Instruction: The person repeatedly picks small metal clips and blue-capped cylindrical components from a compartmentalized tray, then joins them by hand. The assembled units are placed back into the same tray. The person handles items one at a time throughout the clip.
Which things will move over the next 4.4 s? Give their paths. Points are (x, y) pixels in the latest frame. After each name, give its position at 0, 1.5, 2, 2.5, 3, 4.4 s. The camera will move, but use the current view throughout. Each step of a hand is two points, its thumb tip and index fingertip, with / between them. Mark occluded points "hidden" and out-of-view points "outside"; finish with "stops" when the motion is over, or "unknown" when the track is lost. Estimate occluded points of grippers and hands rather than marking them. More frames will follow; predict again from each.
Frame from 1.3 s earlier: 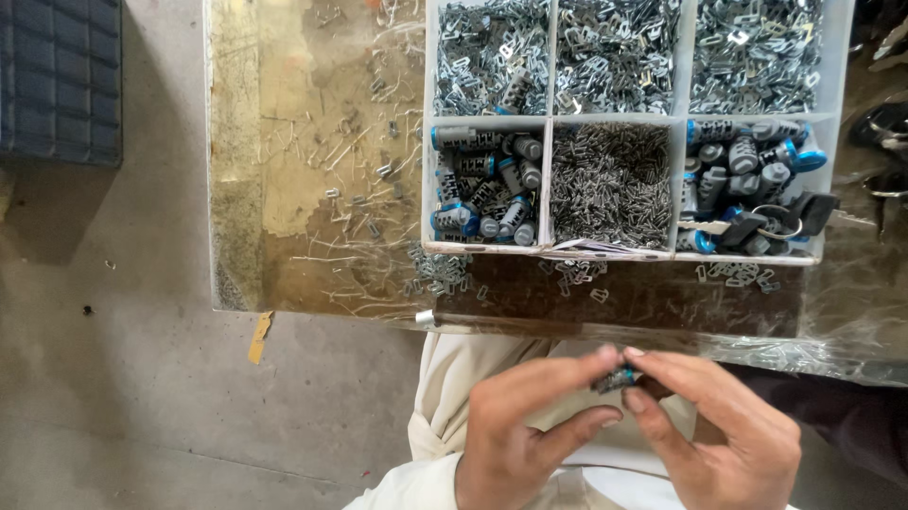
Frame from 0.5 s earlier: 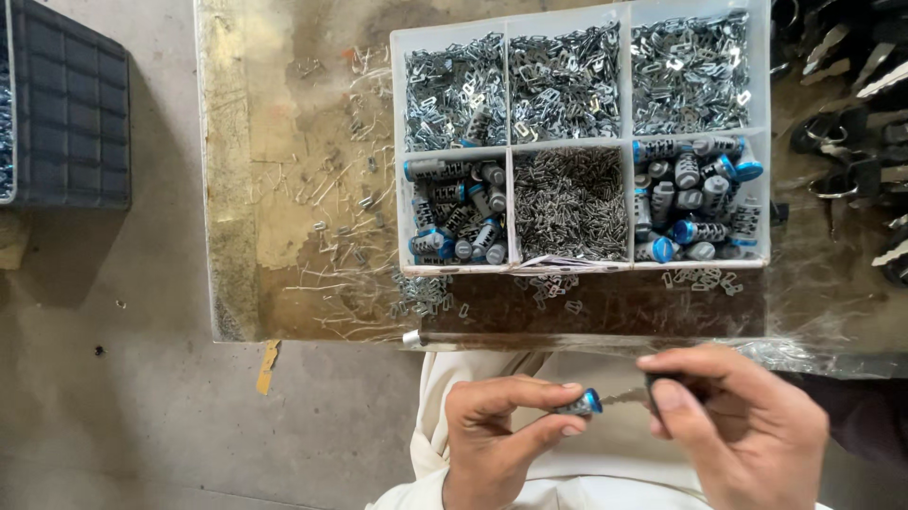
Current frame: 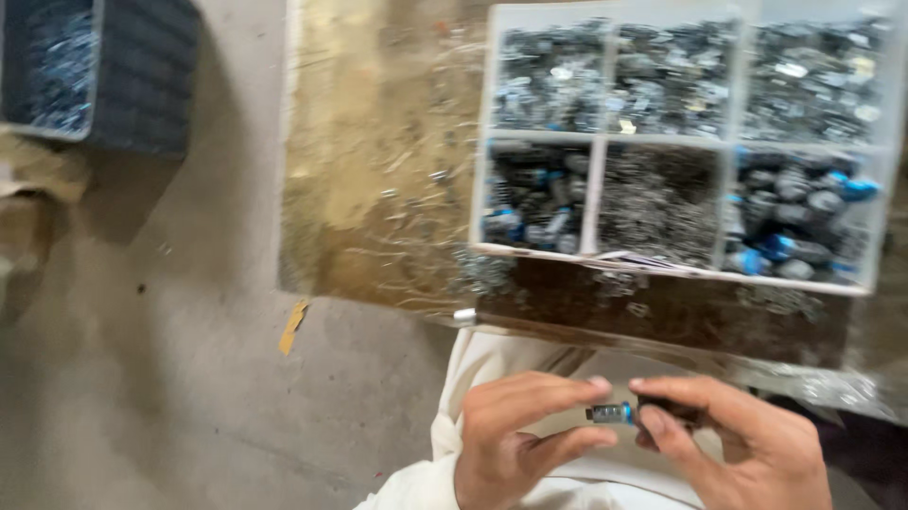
blue-capped grey lock cylinder: hidden hidden (580, 353) (618, 372) (632, 255) (681, 175)
left hand: (602, 444)/(589, 389) (605, 397)/(603, 356) (577, 364)/(568, 311) (617, 399)/(612, 344) (623, 307)/(622, 223) (666, 221)/(704, 141)
right hand: (651, 417)/(644, 386) (569, 210)/(585, 179) (604, 385)/(611, 351) (634, 394)/(652, 345) (699, 249)/(717, 169) (716, 235)/(726, 209)

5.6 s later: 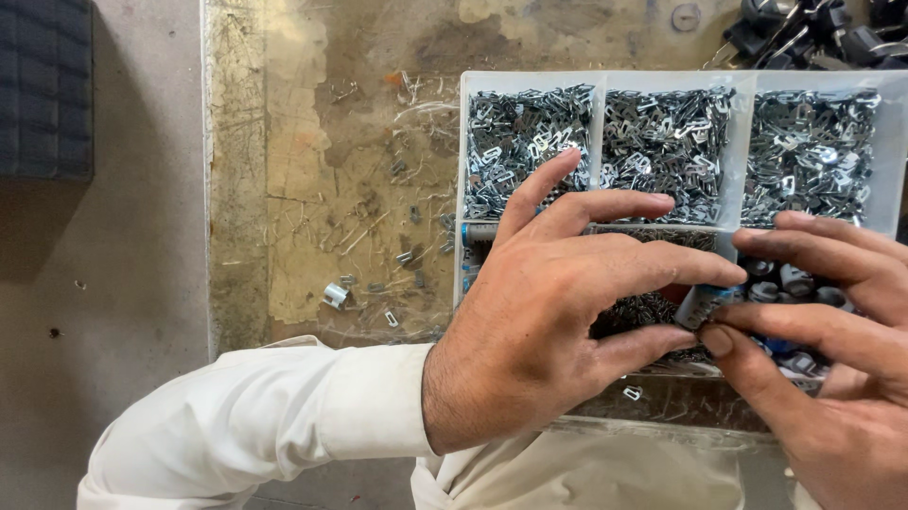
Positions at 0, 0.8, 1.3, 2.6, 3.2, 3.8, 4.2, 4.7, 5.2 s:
left hand: (676, 354)/(733, 273) (681, 360)/(735, 282) (683, 345)/(740, 283) (687, 343)/(753, 287) (680, 345)/(728, 263) (690, 350)/(734, 269) (690, 368)/(731, 289) (693, 368)/(731, 286) (696, 376)/(722, 283)
right hand: (710, 334)/(724, 310) (724, 332)/(737, 315) (710, 336)/(725, 319) (721, 324)/(743, 314) (721, 319)/(736, 297) (746, 315)/(751, 307) (758, 310)/(762, 320) (749, 315)/(756, 323) (740, 317)/(747, 328)

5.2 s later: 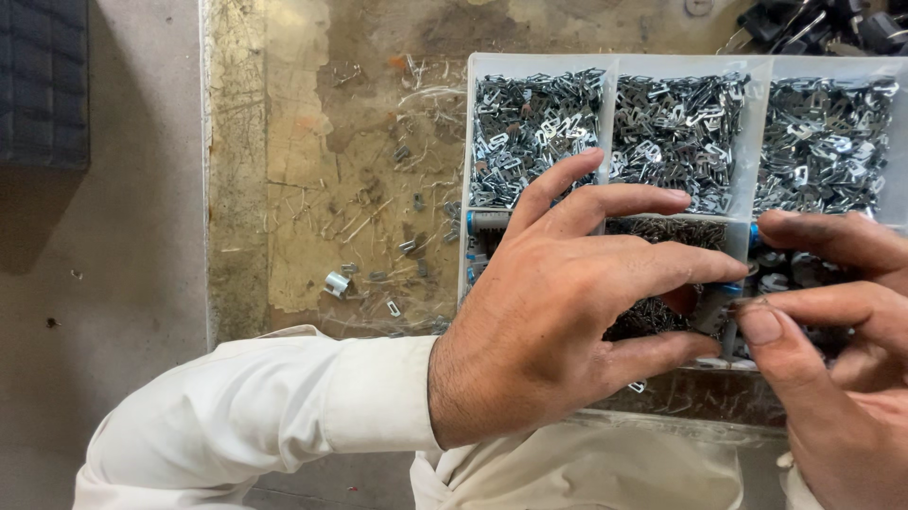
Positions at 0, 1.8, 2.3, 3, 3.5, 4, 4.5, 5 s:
blue-capped grey lock cylinder: (715, 307) outside (643, 506) (634, 491) (581, 439) (605, 457) (616, 468) (594, 471)
bunch of black-headed keys: hidden outside outside (822, 340) stops
left hand: (706, 365)/(735, 271) outside/(635, 477) outside/(639, 473) outside/(632, 456) (593, 480)/(576, 407) (614, 496)/(598, 420) (617, 507)/(616, 433) (591, 507)/(591, 437)
right hand: (748, 309)/(754, 319) outside outside (877, 403)/(904, 372) (649, 433)/(645, 413) (634, 466)/(654, 444) (633, 470)/(644, 450) (614, 457)/(621, 435)

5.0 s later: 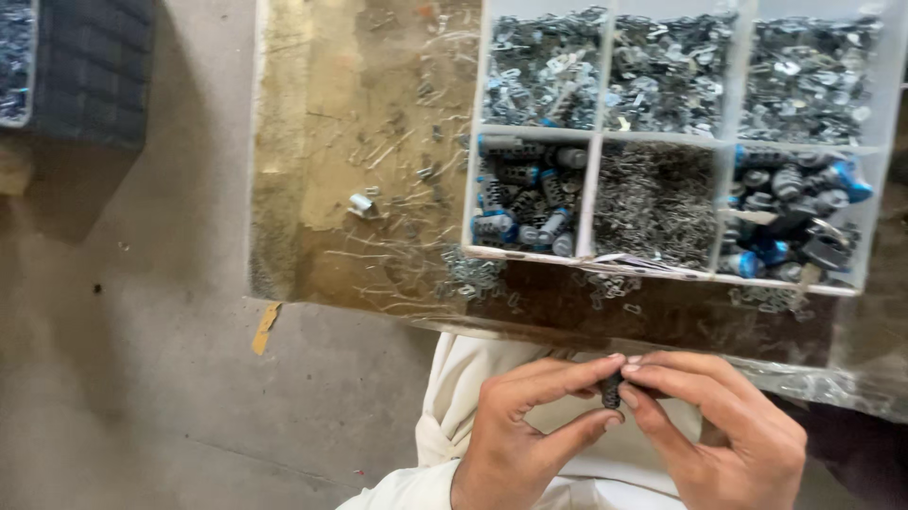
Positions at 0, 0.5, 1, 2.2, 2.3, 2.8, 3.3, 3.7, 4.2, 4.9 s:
blue-capped grey lock cylinder: (610, 388) (509, 354) (606, 377) (635, 389) (639, 388) (652, 393) (648, 393) (642, 390) (646, 391) (514, 354)
left hand: (605, 422)/(608, 356) (523, 383)/(506, 328) (609, 411)/(604, 344) (642, 425)/(634, 364) (644, 424)/(637, 364) (648, 427)/(655, 363) (646, 430)/(649, 364) (645, 425)/(642, 363) (648, 425)/(648, 358) (527, 385)/(514, 325)
right hand: (631, 382)/(638, 358) (569, 367)/(560, 332) (626, 385)/(635, 368) (748, 365)/(765, 325) (741, 368)/(754, 332) (668, 410)/(679, 392) (690, 406)/(694, 377) (702, 383)/(715, 362) (667, 407)/(678, 389) (548, 356)/(531, 304)

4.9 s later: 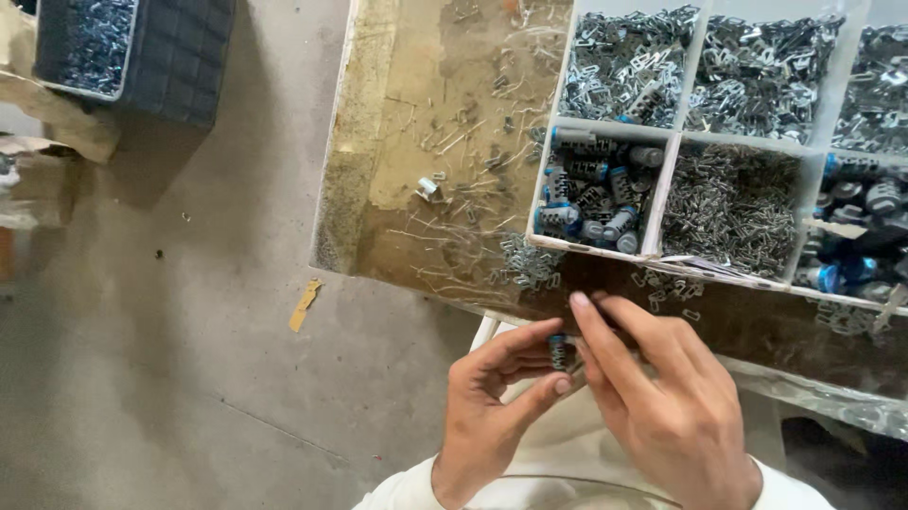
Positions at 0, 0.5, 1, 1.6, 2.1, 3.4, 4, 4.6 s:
blue-capped grey lock cylinder: (558, 353) (580, 359) (643, 382) (658, 391) (665, 392) (693, 399) (692, 402) (670, 417)
bunch of black-headed keys: (880, 246) (880, 246) (880, 246) (880, 246) (880, 246) (880, 246) (880, 246) (898, 241)
left hand: (570, 384)/(560, 324) (591, 393)/(580, 332) (644, 414)/(644, 349) (663, 427)/(657, 357) (662, 425)/(669, 354) (695, 434)/(697, 368) (681, 427)/(695, 369) (667, 438)/(664, 399)
right hand: (595, 357)/(583, 303) (618, 375)/(628, 351) (673, 409)/(683, 389) (694, 407)/(712, 390) (681, 414)/(691, 394) (718, 424)/(731, 410) (709, 418)/(723, 383) outside

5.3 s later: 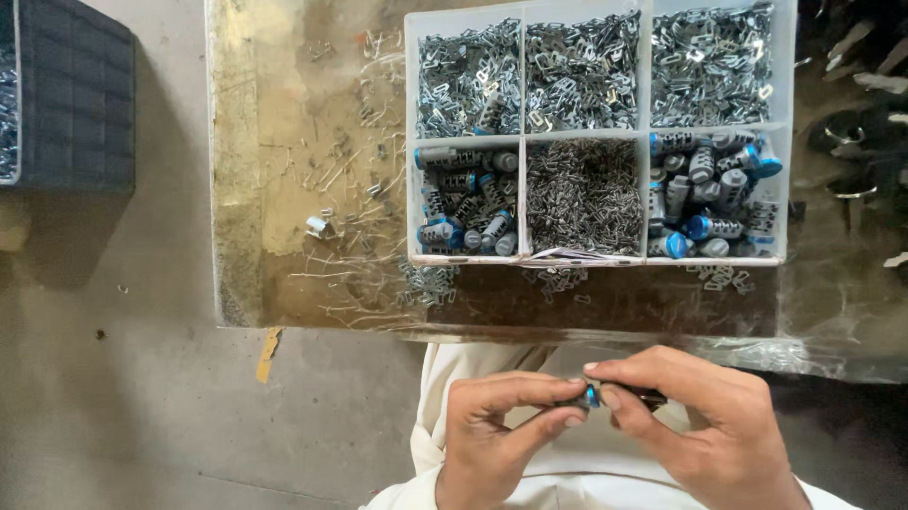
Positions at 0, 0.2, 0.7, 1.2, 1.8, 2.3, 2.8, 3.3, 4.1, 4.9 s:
blue-capped grey lock cylinder: (582, 397) (551, 455) hidden hidden hidden hidden hidden hidden hidden hidden
bunch of black-headed keys: (634, 395) (604, 447) hidden hidden hidden hidden hidden hidden hidden hidden
blue-capped grey lock cylinder: hidden hidden hidden (611, 368) (588, 149) (600, 164) stops
left hand: (577, 415)/(575, 382) (549, 397)/(524, 343) (495, 204)/(492, 182) (583, 388)/(595, 349) (578, 202)/(582, 126) (589, 208)/(611, 133) (593, 211)/(614, 122) (587, 218)/(613, 130) (590, 221)/(613, 129) (592, 214)/(616, 124)
right hand: (620, 397)/(611, 366) (593, 458)/(579, 429) (664, 375)/(661, 330) (630, 387)/(638, 354) (631, 226)/(634, 170) (639, 229)/(648, 191) (650, 229)/(663, 204) (641, 211)/(658, 200) (655, 200)/(666, 201) (664, 204)/(678, 205)

